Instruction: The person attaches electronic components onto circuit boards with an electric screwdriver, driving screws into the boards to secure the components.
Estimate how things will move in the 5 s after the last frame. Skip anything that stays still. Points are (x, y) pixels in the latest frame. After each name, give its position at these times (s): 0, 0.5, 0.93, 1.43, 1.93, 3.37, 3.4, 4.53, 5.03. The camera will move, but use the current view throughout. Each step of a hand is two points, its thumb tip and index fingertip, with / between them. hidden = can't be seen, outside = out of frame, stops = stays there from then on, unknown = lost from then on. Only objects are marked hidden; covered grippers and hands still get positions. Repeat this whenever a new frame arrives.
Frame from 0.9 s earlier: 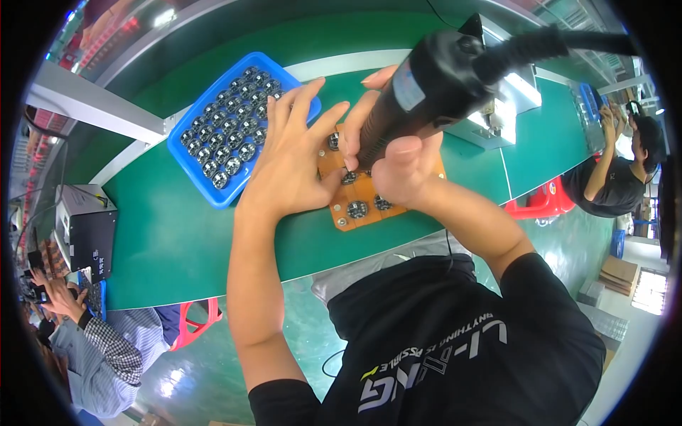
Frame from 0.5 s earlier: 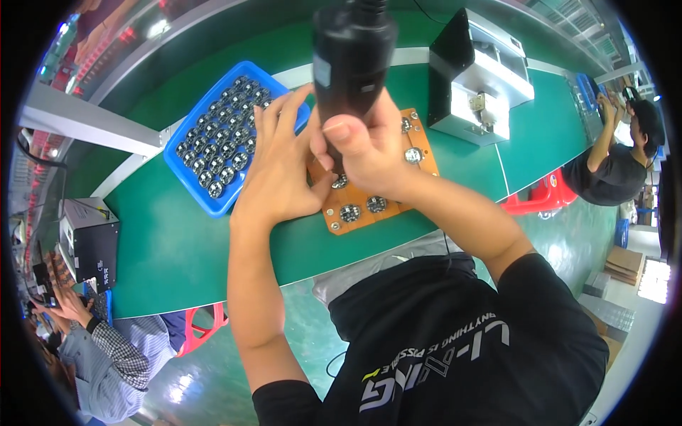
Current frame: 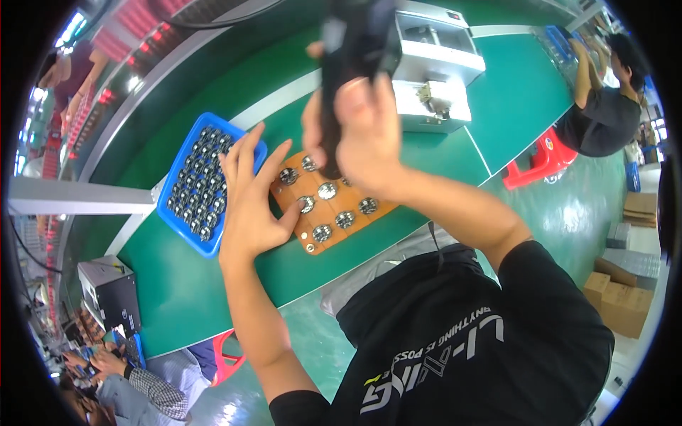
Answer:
black electric screwdriver: (352, 64) (502, 44) (416, 69) (303, 120) (273, 126) (493, 32) (491, 34) (367, 31) (521, 39)
left hand: (294, 205)/(292, 152) (285, 206)/(281, 145) (293, 205)/(281, 147) (281, 199)/(279, 147) (286, 200)/(278, 147) (340, 172)/(345, 135) (342, 174)/(347, 136) (351, 175)/(351, 141) (340, 176)/(343, 144)
right hand: (339, 77)/(313, 70) (553, 78)/(518, 40) (463, 86)/(362, 58) (296, 158)/(269, 123) (257, 171)/(249, 136) (509, 28)/(449, 25) (506, 28)/(442, 26) (334, 52)/(342, 44) (543, 32)/(501, 23)

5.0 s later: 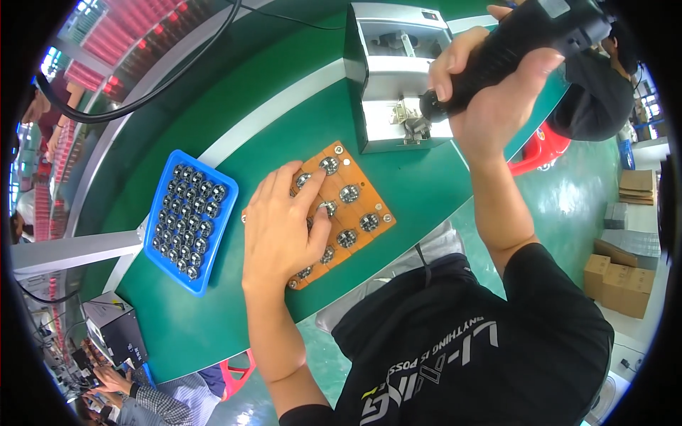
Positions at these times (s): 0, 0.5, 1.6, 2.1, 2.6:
black electric screwdriver: (511, 49) (459, 55) (326, 71) (495, 50) (405, 59)
left hand: (315, 210)/(316, 175) (310, 214)/(311, 175) (300, 207)/(302, 188) (304, 189)/(302, 183) (302, 192)/(301, 185)
right hand: (540, 42)/(486, 28) (489, 46)/(413, 27) (319, 91)/(304, 79) (557, 83)/(524, 42) (405, 60)/(352, 47)

